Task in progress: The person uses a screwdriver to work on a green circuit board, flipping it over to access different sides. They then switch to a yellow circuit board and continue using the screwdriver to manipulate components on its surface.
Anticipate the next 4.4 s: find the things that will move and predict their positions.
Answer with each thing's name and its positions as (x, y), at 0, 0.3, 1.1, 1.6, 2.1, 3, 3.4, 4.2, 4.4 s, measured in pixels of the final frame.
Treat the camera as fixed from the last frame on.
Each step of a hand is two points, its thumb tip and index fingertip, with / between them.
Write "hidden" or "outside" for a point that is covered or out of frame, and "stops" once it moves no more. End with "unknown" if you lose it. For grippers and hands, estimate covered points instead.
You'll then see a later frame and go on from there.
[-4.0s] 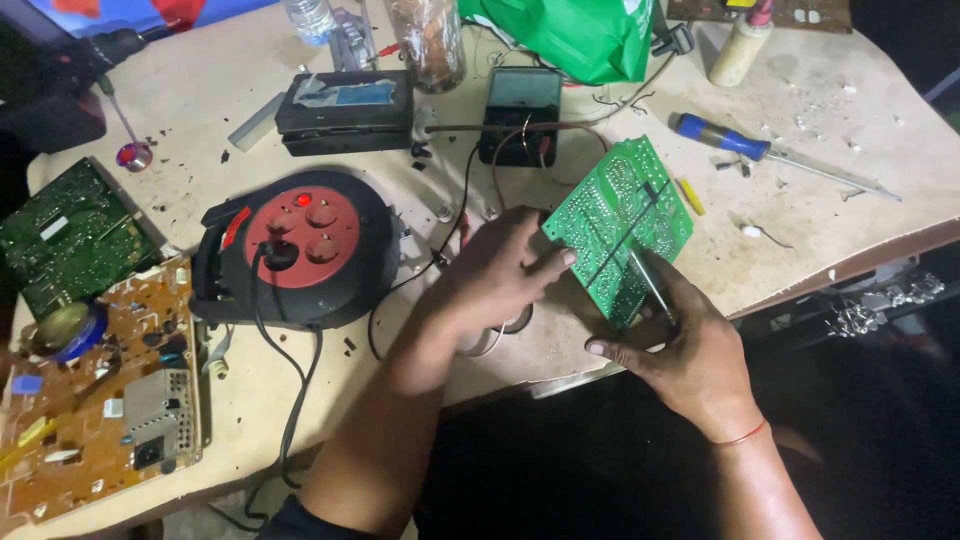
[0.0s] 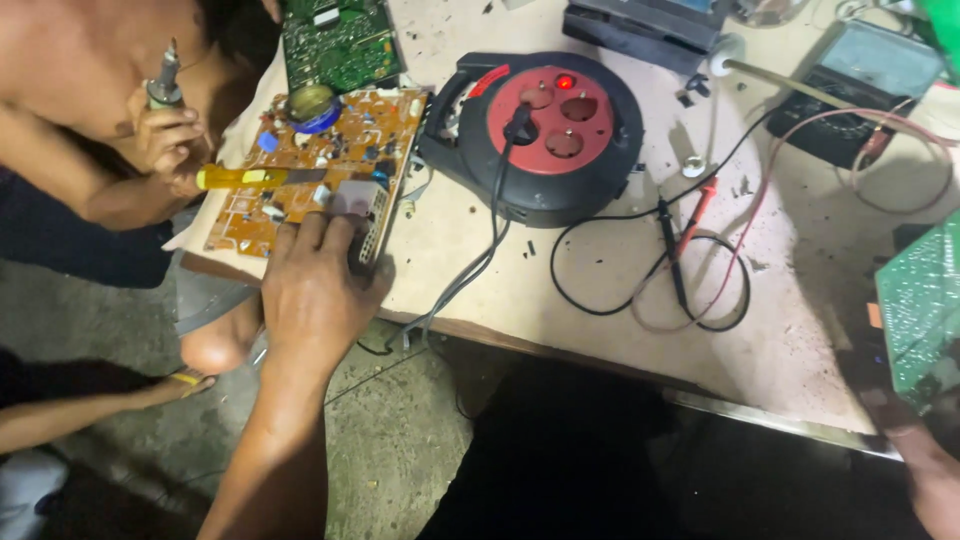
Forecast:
green circuit board with black stripe: hidden (952, 293) (959, 293) (950, 293) (952, 293) (919, 294) (902, 289) outside outside
yellow and black handled screwdriver: hidden hidden outside outside outside (936, 391) outside outside outside
black and red extension cord reel: (549, 129) (549, 129) (561, 129) (568, 129) (542, 167) (535, 173) stops
left hand: (389, 266)/(356, 228) (451, 194)/(446, 127) unknown

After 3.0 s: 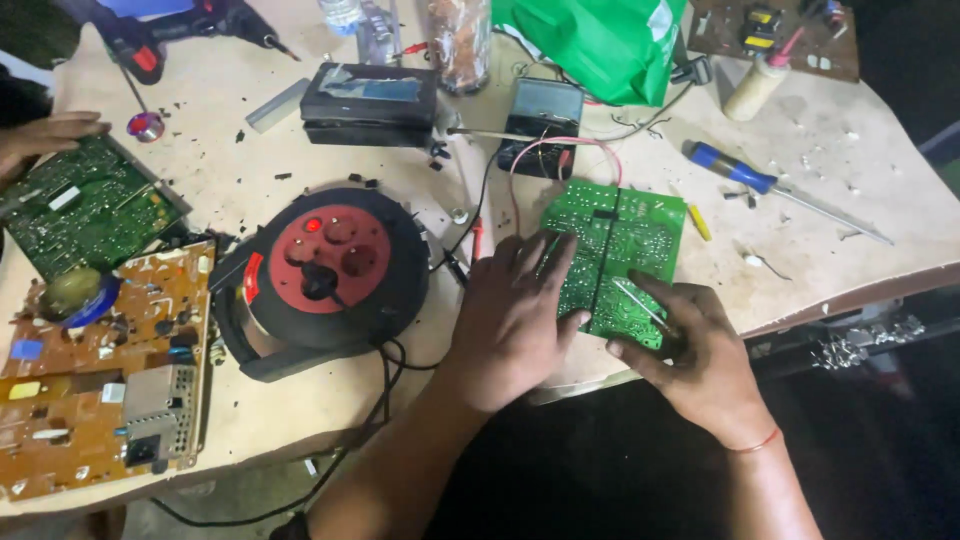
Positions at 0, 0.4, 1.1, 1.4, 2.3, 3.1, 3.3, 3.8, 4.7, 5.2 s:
green circuit board with black stripe: (612, 261) (611, 258) (624, 226) (641, 183) (666, 164) (573, 199) (609, 230) (617, 228) (598, 233) (584, 231)
yellow and black handled screwdriver: (657, 320) (717, 294) (776, 307) (838, 285) (935, 243) (766, 254) (759, 272) (756, 284) (788, 275) (730, 292)
left hand: (586, 308)/(576, 236) (602, 252)/(581, 184) (626, 233)/(571, 124) (582, 197)/(535, 118) (603, 207)/(605, 188) (524, 283)/(540, 248) (550, 288)/(572, 264) (580, 314)/(590, 302) (598, 299)/(587, 257) (589, 304)/(593, 276)
right hand: (618, 345)/(636, 277) (643, 315)/(686, 262) (679, 296)/(702, 245) (722, 252)/(754, 214) (838, 195)/(881, 147) (704, 244)/(730, 243) (701, 265)/(700, 249) (685, 281)/(683, 273) (820, 300)/(779, 239) (719, 290)/(714, 292)

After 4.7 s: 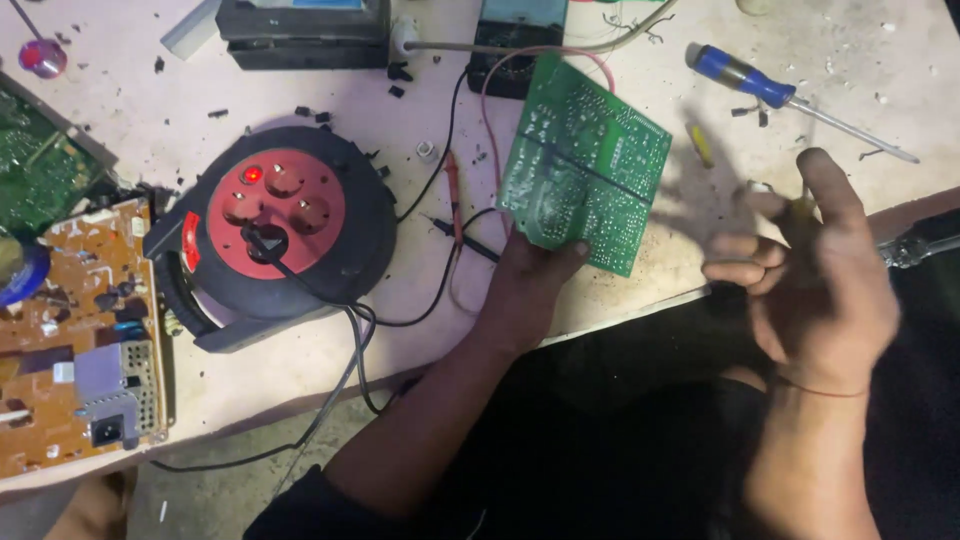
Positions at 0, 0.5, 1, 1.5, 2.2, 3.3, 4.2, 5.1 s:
yellow and black handled screwdriver: (806, 210) (734, 230) (668, 275) (664, 279) (651, 279) (690, 285) (646, 295) (665, 303)
left hand: (585, 243)/(573, 194) (575, 248)/(579, 214) (571, 246)/(568, 237) (578, 245)/(580, 220) (576, 248)/(578, 223) (570, 247)/(566, 236) (582, 244)/(585, 213) (578, 246)/(575, 217)
right hand: (842, 242)/(798, 165) (722, 229)/(716, 230) (622, 241)/(639, 239) (615, 245)/(631, 240) (602, 244)/(623, 243) (647, 249)/(669, 251) (599, 257)/(618, 262) (613, 257)/(633, 266)

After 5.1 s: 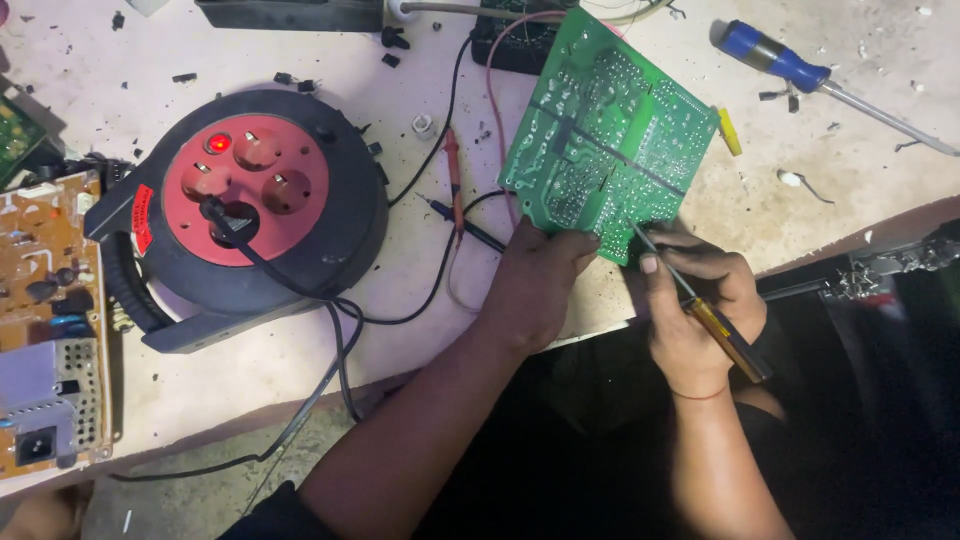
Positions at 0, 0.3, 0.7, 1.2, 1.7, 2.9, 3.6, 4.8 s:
yellow and black handled screwdriver: (699, 305) (700, 308) (695, 299) (679, 306) (684, 307) (669, 306) (677, 308) (710, 309)
right hand: (639, 251)/(661, 261) (633, 254)/(658, 266) (635, 250)/(659, 257) (628, 255)/(653, 260) (631, 257)/(650, 265) (627, 255)/(641, 264) (629, 257)/(645, 262) (633, 261)/(662, 273)

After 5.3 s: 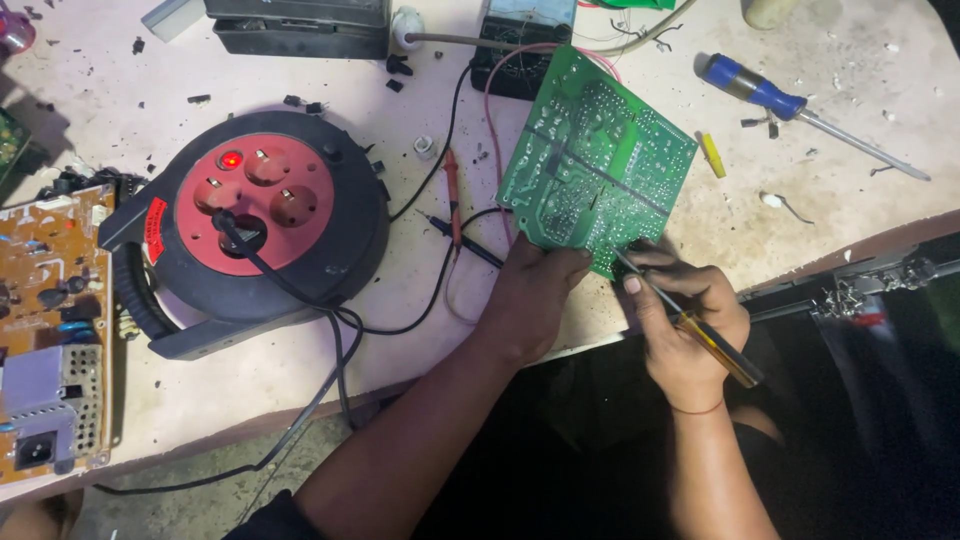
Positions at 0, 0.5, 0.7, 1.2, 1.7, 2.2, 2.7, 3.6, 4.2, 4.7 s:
green circuit board with black stripe: (597, 164) (596, 164) (594, 164) (598, 162) (597, 162) (601, 164) (636, 171) (668, 139) (659, 164) (650, 171)
yellow and black handled screwdriver: (686, 316) (689, 322) (687, 315) (687, 326) (688, 321) (695, 322) (761, 334) (763, 246) (735, 250) (740, 255)
left hand: (592, 257)/(584, 215) (586, 257)/(584, 220) (585, 259)/(582, 224) (591, 257)/(589, 218) (591, 256)/(587, 222) (583, 255)/(575, 226) (614, 236)/(594, 190) (634, 135)/(601, 120) (545, 73)/(540, 83) (552, 135)/(563, 105)
right hand: (620, 276)/(645, 282) (618, 280)/(644, 289) (621, 277)/(646, 285) (617, 288)/(641, 296) (619, 287)/(643, 293) (637, 277)/(660, 276) (728, 279)/(748, 263) (701, 207)/(747, 174) (689, 217)/(725, 183) (683, 218)/(720, 185)

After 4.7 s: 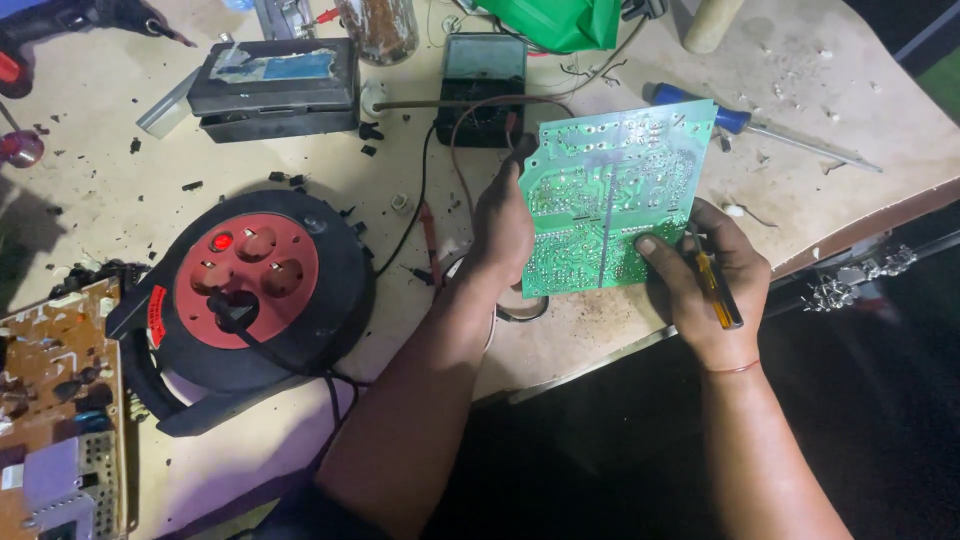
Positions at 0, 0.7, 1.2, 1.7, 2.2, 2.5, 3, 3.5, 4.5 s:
green circuit board with black stripe: (612, 199) (590, 192) (585, 186) (584, 187) (586, 187) (587, 187) hidden hidden hidden
yellow and black handled screwdriver: (706, 270) (742, 300) (669, 299) (659, 300) (659, 300) (654, 294) (655, 297) (649, 306) (638, 298)
left hand: (518, 177)/(524, 148) (496, 182)/(509, 153) (495, 139)/(503, 144) (483, 148)/(486, 136) (486, 153)/(491, 134) (488, 157)/(493, 136) unknown
right hand: (647, 241)/(677, 207) (721, 264)/(708, 244) (643, 272)/(654, 274) (630, 277)/(635, 277) (629, 277)/(636, 276) (629, 275)/(635, 273) (629, 276)/(635, 278) (625, 281)/(631, 283) (603, 275)/(614, 276)

